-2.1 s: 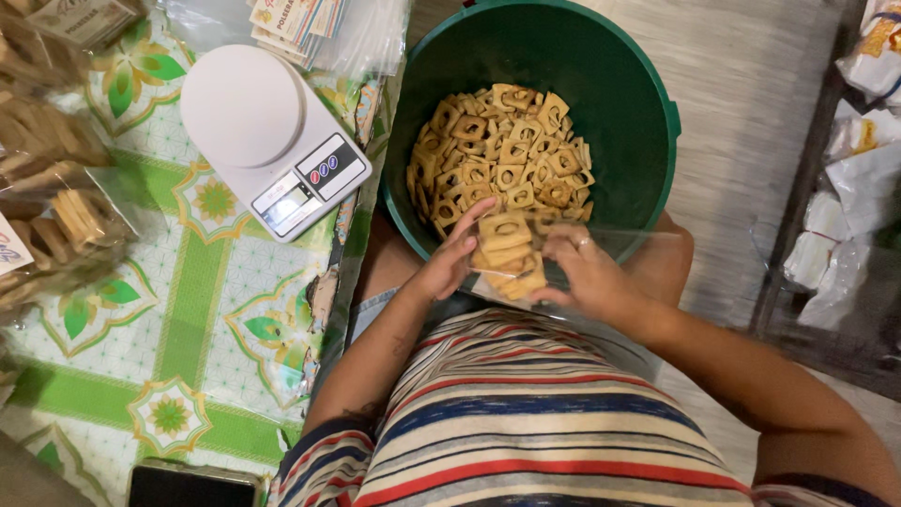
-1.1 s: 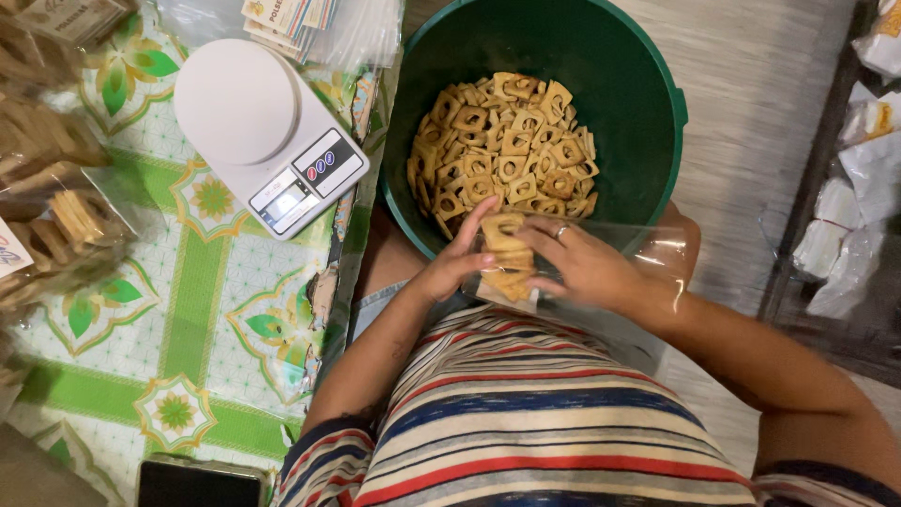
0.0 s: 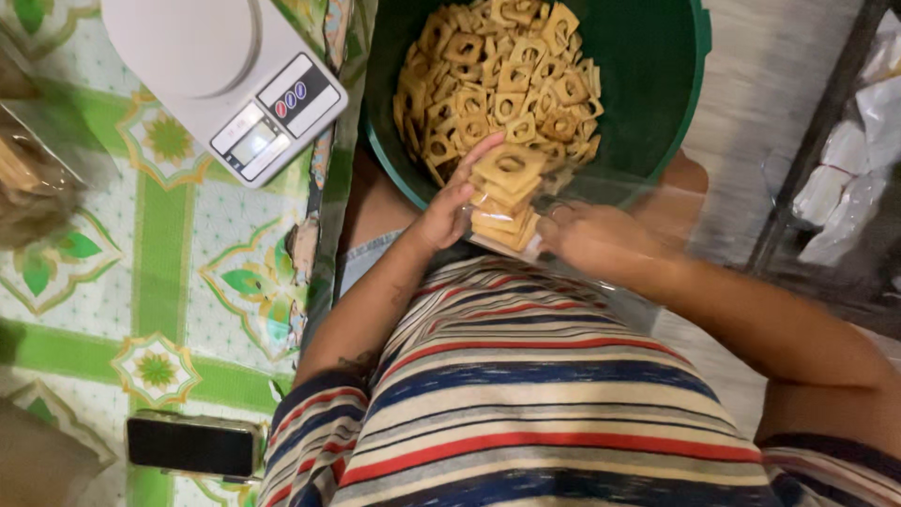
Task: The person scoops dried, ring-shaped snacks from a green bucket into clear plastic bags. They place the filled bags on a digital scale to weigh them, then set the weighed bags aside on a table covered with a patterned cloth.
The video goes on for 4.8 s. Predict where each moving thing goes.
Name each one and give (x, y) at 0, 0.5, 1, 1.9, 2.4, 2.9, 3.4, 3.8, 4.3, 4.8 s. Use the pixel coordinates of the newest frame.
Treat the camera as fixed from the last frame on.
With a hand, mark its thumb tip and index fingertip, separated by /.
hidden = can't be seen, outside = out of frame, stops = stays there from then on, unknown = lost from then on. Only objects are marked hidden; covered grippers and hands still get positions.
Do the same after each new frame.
clear plastic bag of snacks: (532, 206) (545, 197) (495, 122) (467, 76) (462, 81) stops
left hand: (473, 188)/(503, 139) (484, 208)/(502, 134) (423, 136)/(431, 78) (380, 104)/(404, 63) (379, 105)/(403, 64) (383, 106)/(405, 64) (381, 106)/(406, 62) (376, 107)/(402, 64) stops
right hand: (556, 248)/(553, 231) (557, 216)/(576, 175) (655, 103)/(644, 76) (563, 137)/(569, 114) (567, 131)/(573, 119) (517, 198)/(522, 201) (518, 169)/(503, 147) (554, 137)/(550, 109) (545, 134)/(543, 110) (505, 119)/(510, 102)

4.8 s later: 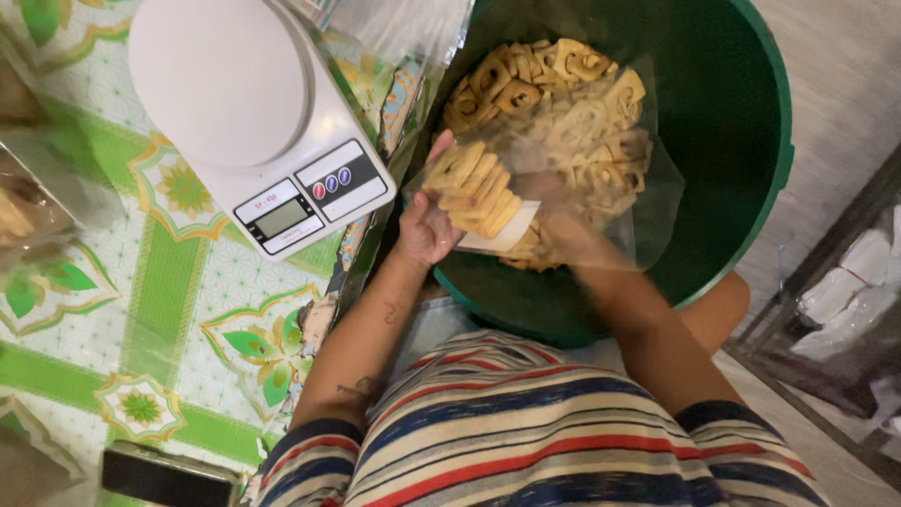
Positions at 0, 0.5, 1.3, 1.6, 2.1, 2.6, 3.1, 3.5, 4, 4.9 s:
clear plastic bag of snacks: (515, 184) (520, 180) (587, 289) (578, 296) (577, 296) (585, 317) (521, 196) (504, 204) (510, 201) (523, 213)
handful of square ring snacks: hidden (682, 126) (579, 298) (582, 314) (620, 336) (549, 300) hidden hidden hidden hidden
left hand: (417, 198)/(451, 134) (426, 196)/(458, 134) (517, 249)/(548, 204) (516, 265)/(539, 209) (503, 321)/(521, 205) (527, 339)/(546, 225) (419, 232)/(435, 132) (403, 216)/(431, 142) (396, 197)/(444, 142) (415, 219)/(451, 140)
right hand: (533, 164)/(543, 145) (647, 132)/(646, 113) (584, 300)/(586, 260) (589, 325)/(582, 276) (614, 384)/(621, 276) (577, 326)/(571, 267) (795, 155)/(780, 131) (587, 177)/(590, 183) (582, 191)/(585, 191) (739, 158)/(727, 131)

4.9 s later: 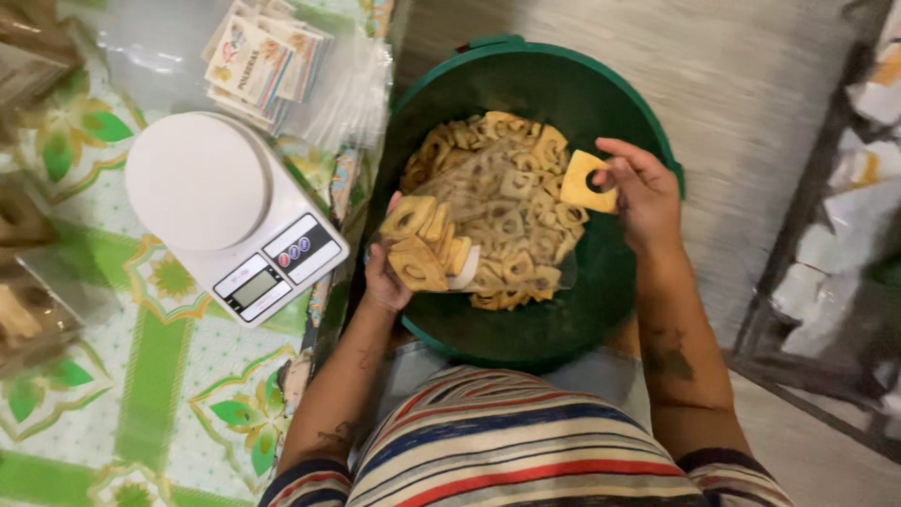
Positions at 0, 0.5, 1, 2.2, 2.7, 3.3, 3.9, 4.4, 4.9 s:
clear plastic bag of snacks: (462, 237) (469, 229) (420, 289) (469, 264) (468, 276) (514, 311) (520, 352) (542, 312) (477, 156)
square ring snack: (591, 182) (638, 176) hidden hidden (693, 288) (521, 303) (507, 349) hidden hidden
left hand: (372, 247)/(400, 195) (384, 242)/(411, 207) (351, 255)/(405, 220) (383, 277)/(409, 214) (381, 293)/(409, 222) (446, 338)/(451, 240) (493, 339)/(511, 270) (502, 355)/(496, 234) (416, 209)/(408, 135)
right hand: (612, 165)/(600, 149) (663, 187)/(653, 176) (495, 153)/(494, 141) (589, 288)/(559, 267) (695, 315)/(729, 277) (552, 327)/(538, 275) (533, 370)/(509, 322) (546, 330)/(512, 302) (634, 147)/(628, 136)

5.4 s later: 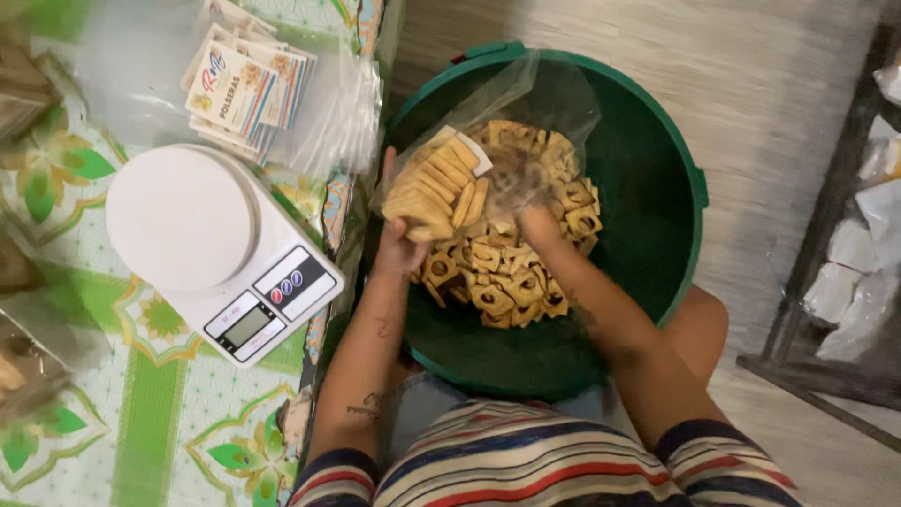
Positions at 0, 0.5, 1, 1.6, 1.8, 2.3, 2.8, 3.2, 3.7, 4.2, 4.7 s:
clear plastic bag of snacks: (465, 166) (481, 233) (525, 297) (518, 303) (493, 261) (473, 172) (463, 180) stops
square ring snack: hidden (586, 254) (492, 279) (482, 276) (454, 237) (423, 161) (415, 169) stops
left hand: (400, 231)/(393, 155) (435, 288)/(401, 186) (487, 351)/(459, 225) (480, 358)/(444, 227) (453, 322)/(417, 196) (402, 222)/(421, 171) (382, 229)/(425, 201) stops
right hand: (519, 192)/(521, 181) (625, 256)/(610, 246) (526, 293)/(509, 255) (517, 280)/(493, 252) (504, 270)/(487, 214) (712, 78)/(688, 73) (410, 235)/(412, 225) (425, 241)/(427, 221) (534, 240)/(538, 219) (540, 245)/(526, 229) (547, 251)/(545, 250)

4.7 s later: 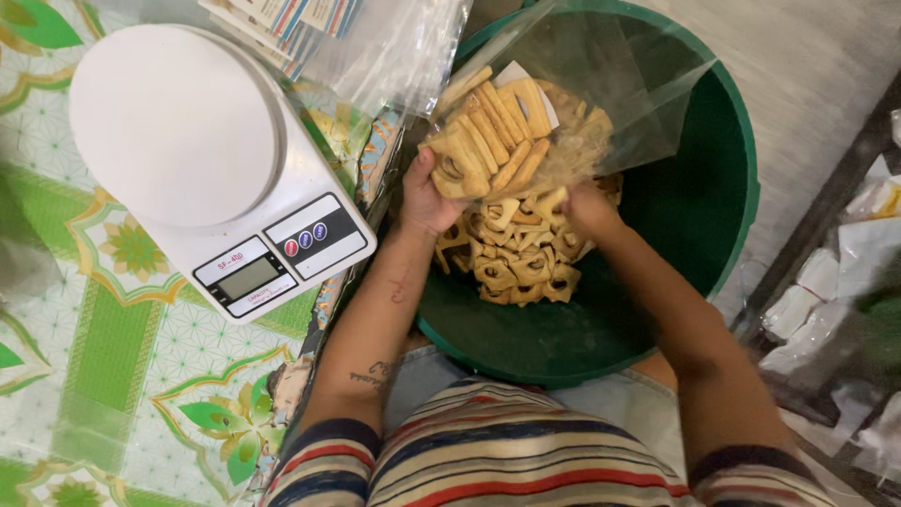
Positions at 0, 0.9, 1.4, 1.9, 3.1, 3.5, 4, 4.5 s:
clear plastic bag of snacks: (524, 120) (528, 120) (527, 121) (529, 121) (534, 244) (537, 264) (566, 341) (590, 348)
handful of square ring snacks: hidden hidden hidden hidden (676, 371) (659, 413) (596, 388) (603, 414)
left hand: (421, 154)/(468, 128) (424, 157)/(470, 132) (421, 156)/(471, 133) (421, 154)/(472, 131) (458, 228)/(499, 209) (460, 243)/(500, 229) (491, 319)/(528, 257) (502, 359)/(540, 279)
right hand: (559, 211)/(556, 208) (508, 180)/(513, 146) (482, 147)/(488, 121) (560, 220)/(565, 209) (716, 367)/(678, 327) (685, 396)/(654, 376) (593, 376)/(569, 328) (623, 410)/(608, 352)

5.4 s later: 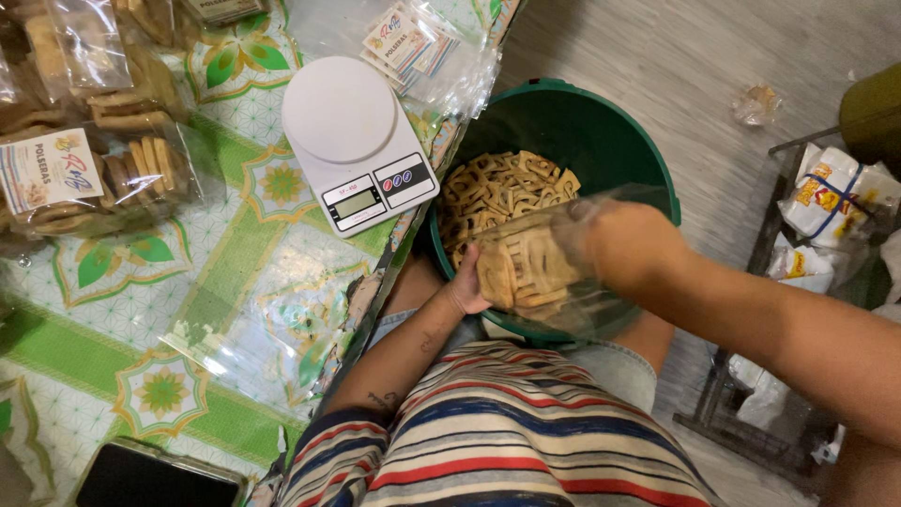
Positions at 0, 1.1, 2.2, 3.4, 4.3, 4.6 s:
clear plastic bag of snacks: (549, 256) (586, 210) (571, 253) (363, 114) (331, 90) (331, 90)
left hand: (468, 243)/(527, 245) (446, 219)/(397, 178) (532, 318)/(519, 205) (390, 176)/(265, 95) (323, 174)/(205, 88) (290, 203)/(183, 129)
right hand: (580, 247)/(563, 221) (672, 233)/(674, 229) (638, 273)/(642, 265) (774, 279)/(782, 258) (758, 258)/(742, 247) (702, 219)/(744, 198)

